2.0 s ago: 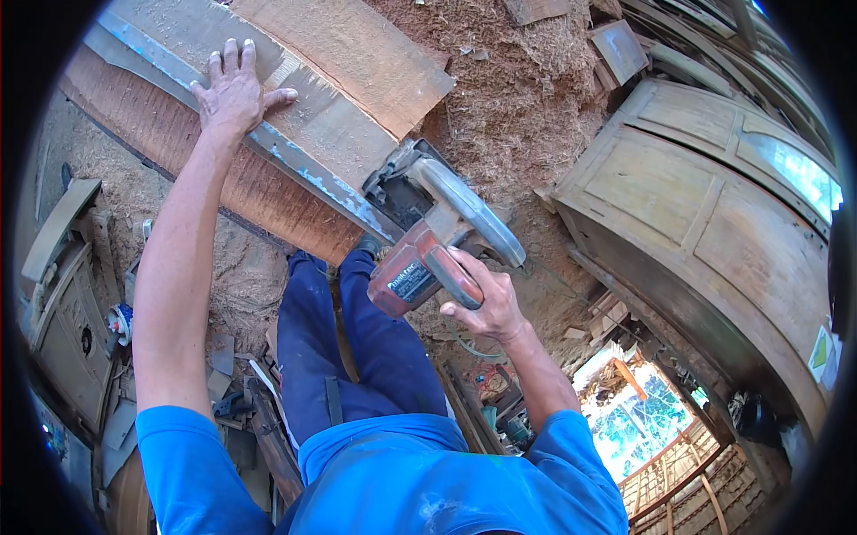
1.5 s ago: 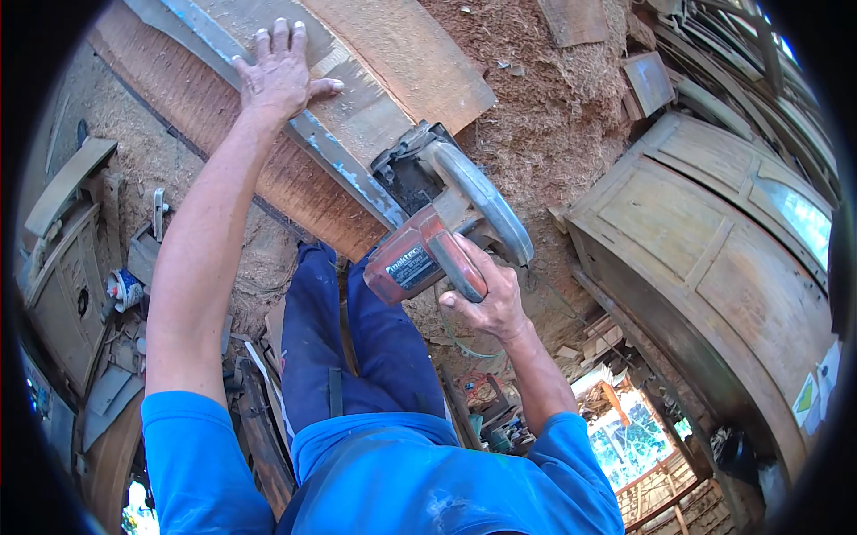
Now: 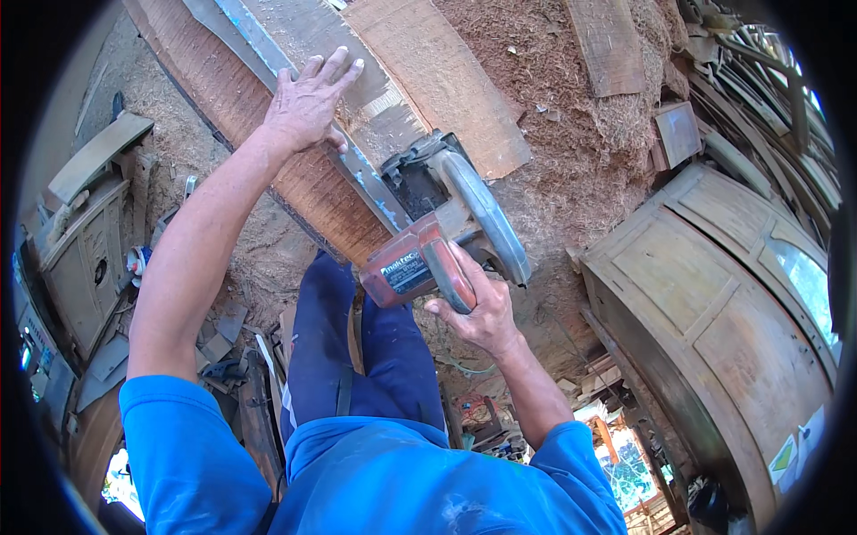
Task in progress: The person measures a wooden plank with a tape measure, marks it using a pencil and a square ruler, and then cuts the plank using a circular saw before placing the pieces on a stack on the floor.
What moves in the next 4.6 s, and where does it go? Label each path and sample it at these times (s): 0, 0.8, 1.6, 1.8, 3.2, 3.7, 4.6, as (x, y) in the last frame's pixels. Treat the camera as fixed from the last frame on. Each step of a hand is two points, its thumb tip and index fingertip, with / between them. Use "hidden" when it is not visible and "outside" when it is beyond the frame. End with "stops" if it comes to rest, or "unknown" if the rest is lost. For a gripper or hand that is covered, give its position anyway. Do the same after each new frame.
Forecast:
red and gray circular saw: (442, 225) (423, 201) (409, 190) (401, 184) (376, 148) (367, 136) (355, 117)
right hand: (423, 308)/(455, 241) (404, 289)/(437, 211) (390, 273)/(425, 195) (385, 269)/(421, 189) (355, 231)/(394, 152) (342, 221)/(384, 141) (329, 207)/(376, 126)

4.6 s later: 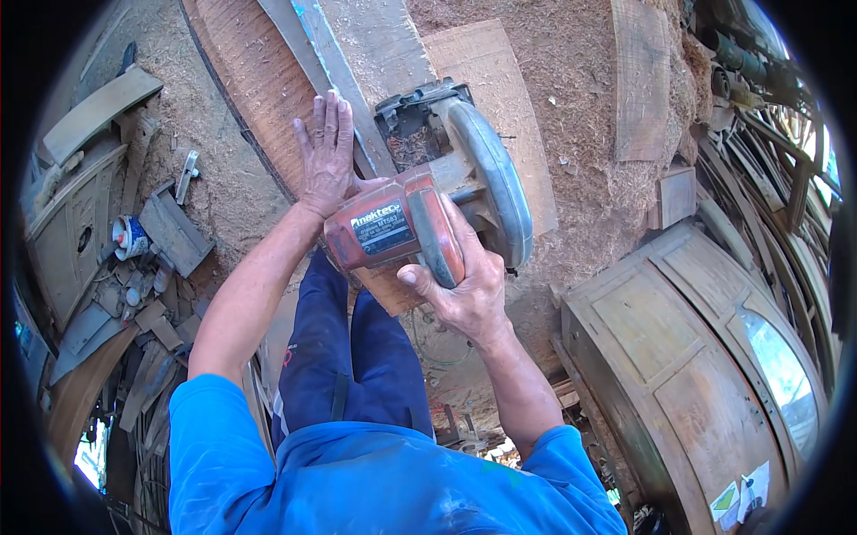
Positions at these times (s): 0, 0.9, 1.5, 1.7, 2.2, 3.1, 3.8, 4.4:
red and gray circular saw: (431, 185) (410, 147) (421, 113) (448, 105) (471, 98) (461, 55) (624, 300) (540, 306)
left hand: (391, 181)/(342, 101) (379, 156)/(346, 104) (371, 153)/(350, 107) unknown
right hand: (395, 277)/(448, 196) (375, 237)/(432, 154) (349, 194)/(408, 116) (339, 178)/(409, 103) (310, 147)/(370, 86) (276, 78)/(345, 56) (564, 341)/(595, 292) (506, 296)/(506, 286)

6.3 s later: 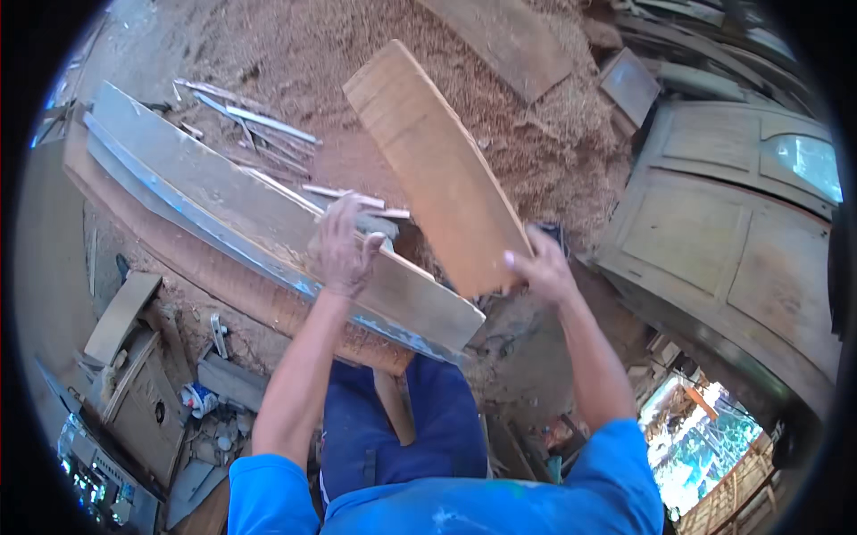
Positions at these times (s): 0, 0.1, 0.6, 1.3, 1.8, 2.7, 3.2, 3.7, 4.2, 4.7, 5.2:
long gray saw guide board with blue rail: (274, 234) (274, 234) (274, 234) (274, 234) (305, 229) (267, 262) (267, 262) (267, 262) (267, 262) (239, 281) (293, 242)
short light brown wooden plank: (305, 203) hidden hidden hidden hidden (314, 229) (502, 289) (605, 400) hidden hidden hidden
short orange-brown plank with rough edge: (439, 171) (435, 176) (327, 278) (365, 279) (264, 281) (254, 301) (250, 310) (310, 271) (390, 259) (337, 240) (337, 212)
left hand: (390, 238)/(358, 198) (421, 251)/(359, 164) (292, 267)/(321, 275) (335, 284)/(352, 275) (239, 297)/(260, 283) unknown
right hand: (500, 256)/(506, 239) (519, 296)/(517, 259) (459, 251)/(446, 217) (406, 298)/(406, 272) (410, 282)/(433, 239) (311, 249)/(336, 218) (507, 333)/(529, 331) (567, 380)/(584, 369) (451, 265)/(448, 247) (387, 230)/(383, 210) (425, 250)/(406, 231)

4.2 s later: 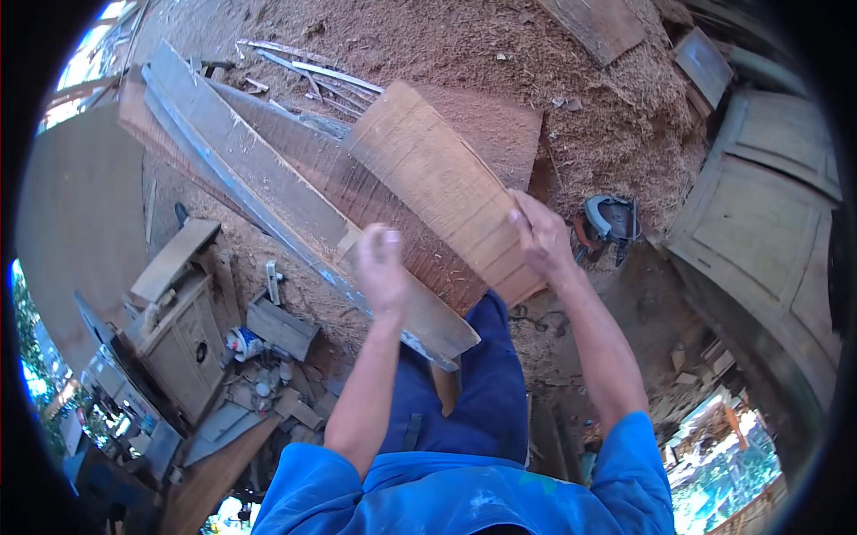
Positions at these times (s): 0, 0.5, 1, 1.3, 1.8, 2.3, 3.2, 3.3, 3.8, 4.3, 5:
long gray saw guide board with blue rail: (292, 214) (295, 228) (353, 193) (363, 174) (369, 165) (366, 166) (358, 167) (359, 167) (381, 181) stops
short orange-brown plank with rough edge: (449, 190) (395, 174) (396, 142) (434, 154) stops
left hand: (388, 233)/(377, 227) (302, 252)/(303, 253) (340, 200)/(336, 216) (355, 183)/(347, 203) (354, 177)/(343, 201) (355, 181)/(339, 205) (353, 182)/(345, 206) (355, 181)/(344, 207) (392, 185)/(346, 139) stops
right hand: (515, 212)/(513, 193) (449, 173)/(447, 154) (489, 198)/(470, 178) (481, 194)/(480, 181) (509, 230)/(515, 210) (511, 229)/(513, 212) stops

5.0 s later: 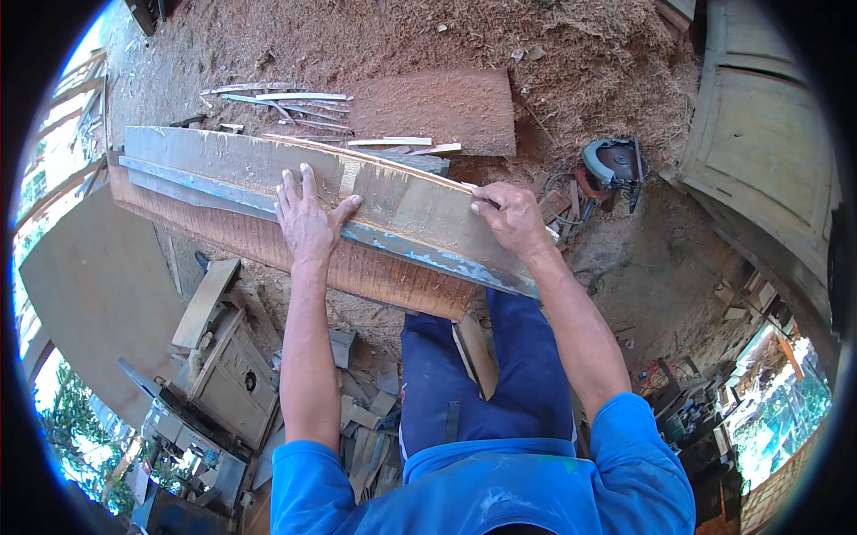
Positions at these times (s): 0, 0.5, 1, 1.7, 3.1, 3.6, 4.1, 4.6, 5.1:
red and gray circular saw: (611, 170) (611, 170) (616, 172) (661, 319) (523, 289) (493, 279) (443, 267) (421, 250) (454, 229)
left hand: (356, 199)/(302, 165) (343, 205)/(294, 172) (346, 212)/(293, 175) (355, 199)/(309, 162) (340, 190)/(292, 154) (343, 189)/(294, 156) (344, 193)/(297, 158) (344, 201)/(296, 162) (342, 234)/(298, 167)
right hand: (477, 205)/(477, 192) (547, 193)/(546, 192) (583, 188)/(584, 187) (669, 357)/(674, 336) (547, 360)/(566, 296) (528, 350)/(541, 287) (492, 344)/(496, 276) (474, 345)/(472, 272) (474, 339)/(461, 275)

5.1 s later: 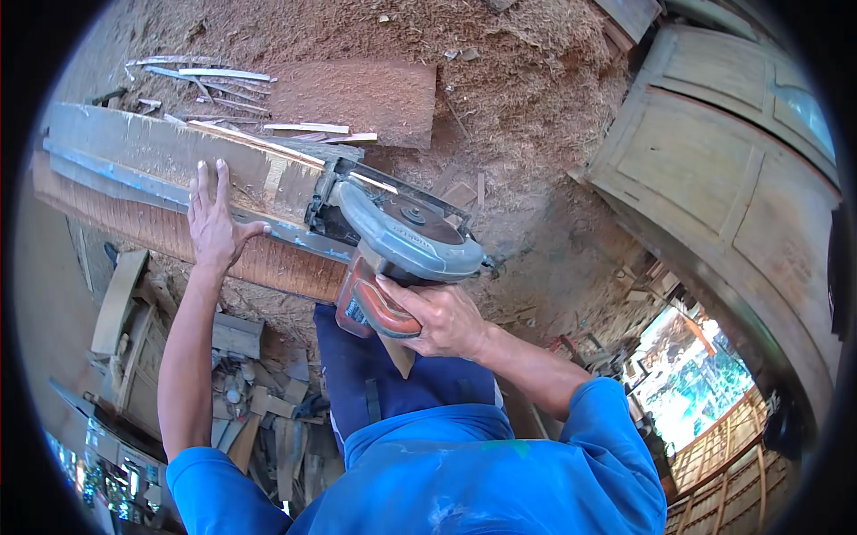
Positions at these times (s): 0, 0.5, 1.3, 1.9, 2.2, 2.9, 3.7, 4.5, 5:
red and gray circular saw: (391, 243) (373, 235) (356, 231) (338, 224) (325, 224) (291, 211) (277, 209) (243, 196) (235, 190)
right hand: (396, 332)/(383, 275) (384, 327)/(363, 270) (348, 325)/(332, 262) (331, 311)/(311, 256) (314, 313)/(303, 254) (301, 305)/(282, 243) (282, 293)/(262, 232) (257, 290)/(235, 224) (235, 283)/(216, 219)

